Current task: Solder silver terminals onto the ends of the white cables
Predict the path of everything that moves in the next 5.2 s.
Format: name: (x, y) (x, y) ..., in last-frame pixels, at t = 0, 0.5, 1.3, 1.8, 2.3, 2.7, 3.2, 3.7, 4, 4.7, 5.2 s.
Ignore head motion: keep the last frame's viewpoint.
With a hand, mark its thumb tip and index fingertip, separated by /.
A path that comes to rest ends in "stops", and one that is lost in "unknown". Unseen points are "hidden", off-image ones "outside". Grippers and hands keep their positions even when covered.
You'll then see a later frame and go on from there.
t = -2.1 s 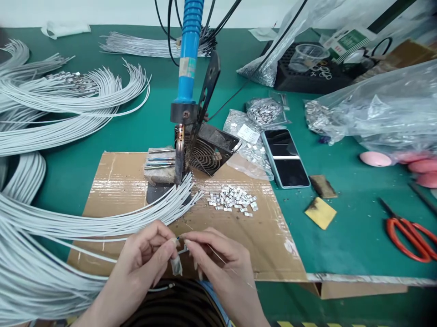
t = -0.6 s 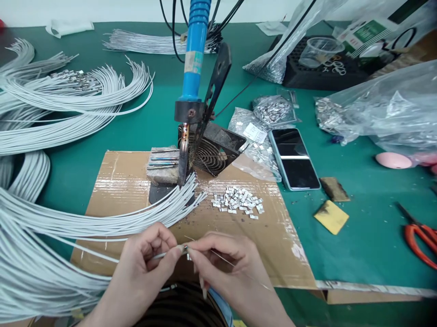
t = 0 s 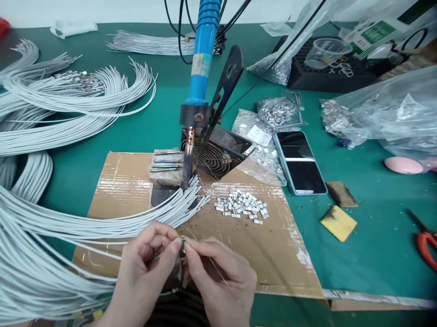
white cable: (163, 252) (160, 243) (163, 240) (167, 242) (165, 240) (171, 242) (168, 240) (169, 233) (162, 216) (162, 203) (162, 201)
thin solder wire: (218, 272) (239, 261) (237, 249) (225, 252) (223, 251) (243, 251) (240, 254) (239, 248) (230, 240) (225, 226) (225, 224)
white cable: hidden (184, 257) (188, 252) (186, 253) (184, 253) (193, 250) (192, 251) (194, 249) (183, 251) (181, 245) (181, 243)
small silver terminal: (184, 243) (196, 238) (193, 234) (189, 233) (189, 234) (197, 232) (196, 231) (199, 226) (186, 209) (187, 194) (188, 193)
left hand: (189, 237)/(178, 247) (186, 235)/(177, 239) (184, 231)/(182, 240) (180, 233)/(181, 240) (184, 228)/(181, 241) (191, 235)/(190, 246) (188, 236)/(187, 244) (190, 226)/(187, 234) (182, 211)/(178, 217) (181, 196)/(178, 200) (183, 195)/(177, 197)
right hand: (184, 245)/(176, 242) (198, 236)/(195, 239) (193, 228)/(192, 233) (191, 230)/(186, 234) (191, 232)/(189, 238) (197, 228)/(195, 229) (197, 228)/(192, 221) (215, 218)/(198, 211) (220, 214)/(215, 230) (205, 202)/(208, 219) (205, 202)/(209, 218)

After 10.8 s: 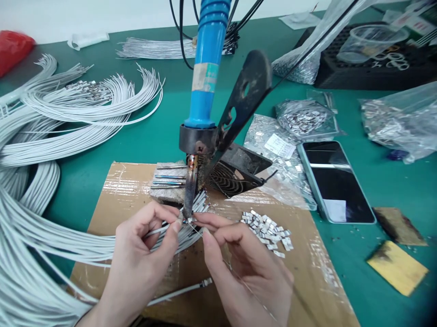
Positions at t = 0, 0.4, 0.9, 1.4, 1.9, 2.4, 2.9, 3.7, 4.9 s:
white cable: (158, 231) (159, 231) (158, 231) (158, 231) (159, 230) (159, 232) (158, 232) (158, 231) (154, 320)
thin solder wire: (235, 275) (235, 275) (235, 277) (234, 276) (234, 275) (234, 275) (233, 275) (232, 273) outside
white cable: (179, 292) (180, 292) (180, 291) (179, 292) (178, 292) (179, 292) (179, 292) (180, 290) (191, 300)
small silver terminal: (190, 221) (191, 221) (191, 222) (190, 221) (191, 221) (190, 222) (190, 222) (190, 221) (189, 286)
left hand: (180, 222)/(180, 229) (182, 223)/(180, 230) (182, 224)/(178, 232) (183, 224)/(179, 231) (182, 222)/(179, 231) (182, 223)/(180, 233) (182, 225)/(179, 234) (178, 223)/(181, 235) (185, 301)/(175, 306)
right hand: (206, 230)/(210, 254) (206, 231)/(209, 253) (206, 231)/(208, 254) (205, 229)/(207, 252) (205, 229)/(207, 251) (204, 228)/(205, 250) (203, 229)/(203, 248) (202, 229)/(200, 244) (193, 269)/(195, 298)

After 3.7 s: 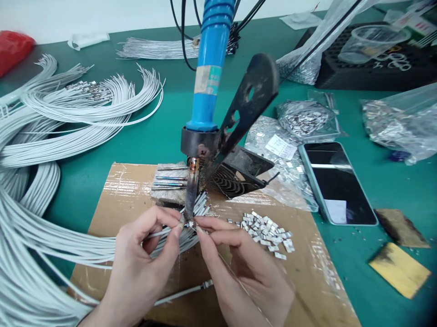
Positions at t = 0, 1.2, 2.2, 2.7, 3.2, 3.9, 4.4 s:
white cable: (159, 233) (155, 323) outside outside (159, 310) hidden hidden
thin solder wire: (234, 276) outside outside outside outside (253, 275) (232, 300)
yellow sponge: (399, 270) (399, 270) (399, 270) (399, 270) (397, 274) (205, 227) (184, 245)
white cable: (182, 293) (192, 303) (195, 301) (196, 300) (187, 292) hidden hidden
small silver terminal: (191, 223) (190, 288) (187, 310) (189, 296) (201, 292) hidden hidden
left hand: (179, 225)/(183, 237) (187, 304)/(176, 309) (177, 314)/(171, 323) (175, 313)/(171, 320) (167, 306)/(172, 315) (175, 234)/(172, 211) (171, 237)/(179, 232)
right hand: (203, 231)/(201, 247) (195, 272)/(196, 301) (194, 297)/outside outside/(365, 295) (378, 259)/(433, 285) (211, 228)/(214, 220) (203, 241)/(195, 240)

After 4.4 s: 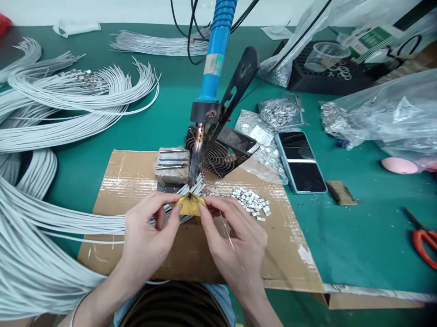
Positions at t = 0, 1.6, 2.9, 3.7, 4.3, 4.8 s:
white cable: hidden (159, 253) (180, 261) (179, 266) (180, 268) (177, 260)
thin solder wire: (229, 238) hidden (249, 268) (248, 273) (242, 275) (246, 283)
yellow sponge: (190, 205) (341, 218) stops
left hand: (177, 205)/(183, 201) (143, 265)/(150, 254) (204, 249)/(196, 264) (204, 257)/(198, 272) (199, 254)/(197, 279) (205, 250)/(197, 254)

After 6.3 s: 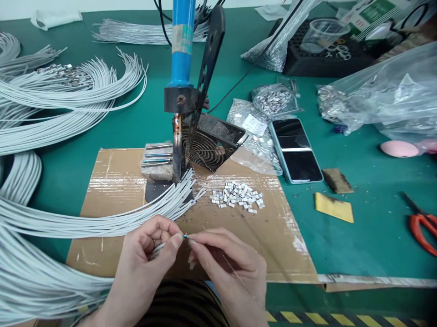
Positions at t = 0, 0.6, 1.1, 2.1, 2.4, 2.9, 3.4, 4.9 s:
white cable: (160, 247) (159, 243) (160, 246) (165, 242) (160, 227) (154, 207) (155, 199) (151, 197)
thin solder wire: (232, 268) (239, 280) (241, 270) (235, 255) (220, 233) (225, 231) (221, 220) (219, 221)
small silver terminal: (187, 237) (197, 244) (201, 236) (195, 234) (190, 217) (183, 193) (181, 187) (179, 186)
left hand: (181, 228)/(178, 241) (177, 225)/(176, 237) (187, 237)/(179, 243) (189, 233)/(184, 241) (182, 219)/(177, 225) (172, 196)/(170, 203) (175, 191)/(172, 193) (170, 187)/(170, 191)
right hand: (190, 240)/(186, 239) (203, 244)/(195, 248) (205, 238)/(200, 238) (202, 228)/(192, 224) (224, 219)/(211, 203) (200, 203)/(201, 219) (196, 199)/(199, 210) (192, 196)/(195, 209)

